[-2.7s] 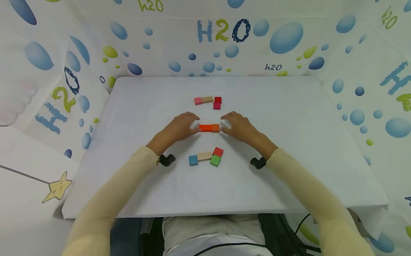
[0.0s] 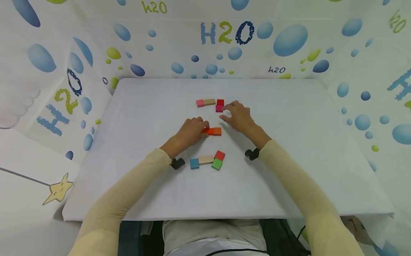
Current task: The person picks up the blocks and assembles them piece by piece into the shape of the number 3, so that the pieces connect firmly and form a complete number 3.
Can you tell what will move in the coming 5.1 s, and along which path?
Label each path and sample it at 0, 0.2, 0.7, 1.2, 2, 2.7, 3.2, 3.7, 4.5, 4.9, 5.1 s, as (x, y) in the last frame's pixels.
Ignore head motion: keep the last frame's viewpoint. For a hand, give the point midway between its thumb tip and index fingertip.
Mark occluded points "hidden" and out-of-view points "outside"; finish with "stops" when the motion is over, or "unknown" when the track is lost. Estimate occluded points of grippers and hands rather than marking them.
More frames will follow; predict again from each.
magenta square block: (219, 109) (219, 109) (219, 109) (219, 114) (220, 122) stops
dark red square block: (220, 102) (220, 102) (220, 102) (220, 102) (220, 102) (220, 102) (220, 102) (220, 102) (219, 103) (219, 110) (219, 113)
right hand: (216, 114) (218, 107) (215, 107) (216, 112) (217, 121) (217, 123) (217, 124) (218, 120) (218, 102) (217, 109) (217, 111)

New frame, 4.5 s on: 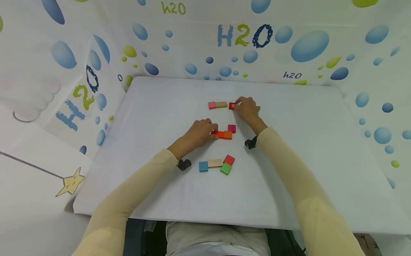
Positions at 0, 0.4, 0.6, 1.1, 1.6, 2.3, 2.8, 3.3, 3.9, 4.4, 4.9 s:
dark red square block: (232, 106) (232, 113) (232, 116) (232, 120) stops
tan wooden rectangular block: (221, 105) (221, 105) (221, 105) (221, 105) (221, 105) (221, 105) (221, 105) (221, 105) (222, 109) (221, 116) (221, 118)
right hand: (231, 105) (229, 111) (229, 114) (229, 117) (229, 118) (229, 119) (231, 115) (223, 104) (221, 108) (220, 115) (221, 118)

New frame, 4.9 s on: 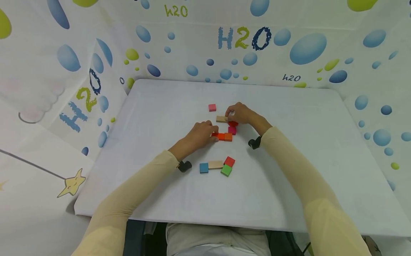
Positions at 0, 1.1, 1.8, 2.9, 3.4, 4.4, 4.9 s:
light pink square block: (212, 107) (212, 107) (212, 107) (211, 117) stops
right hand: (221, 119) (219, 113) (209, 105) (208, 116) (208, 118) (209, 116) (211, 114)

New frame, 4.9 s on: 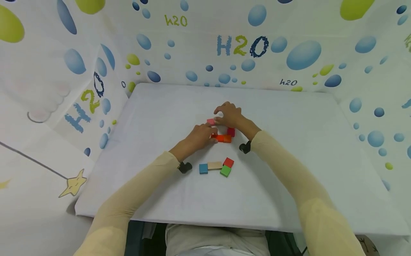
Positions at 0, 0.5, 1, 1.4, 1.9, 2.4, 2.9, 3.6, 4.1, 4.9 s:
bright red square block: (229, 163) (229, 163) (229, 163) (229, 162) (232, 152) (232, 147) stops
green square block: (225, 171) (225, 171) (225, 171) (225, 171) (225, 171) (225, 171) (225, 171) (225, 171) (230, 160) (232, 155)
right hand: (210, 117) (224, 124) (225, 162) (227, 163) (230, 152) (229, 147) (229, 146) (227, 169) (228, 164) (229, 157)

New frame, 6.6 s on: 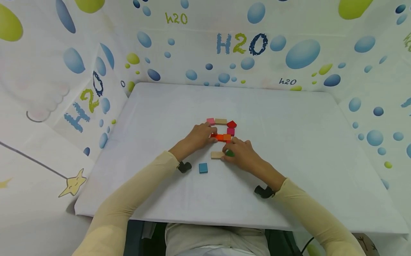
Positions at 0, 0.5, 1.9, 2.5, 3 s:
blue square block: (203, 168) (203, 168) (203, 167) (205, 157) (207, 155)
right hand: (217, 156) (219, 157) (199, 168) (201, 160) (203, 159)

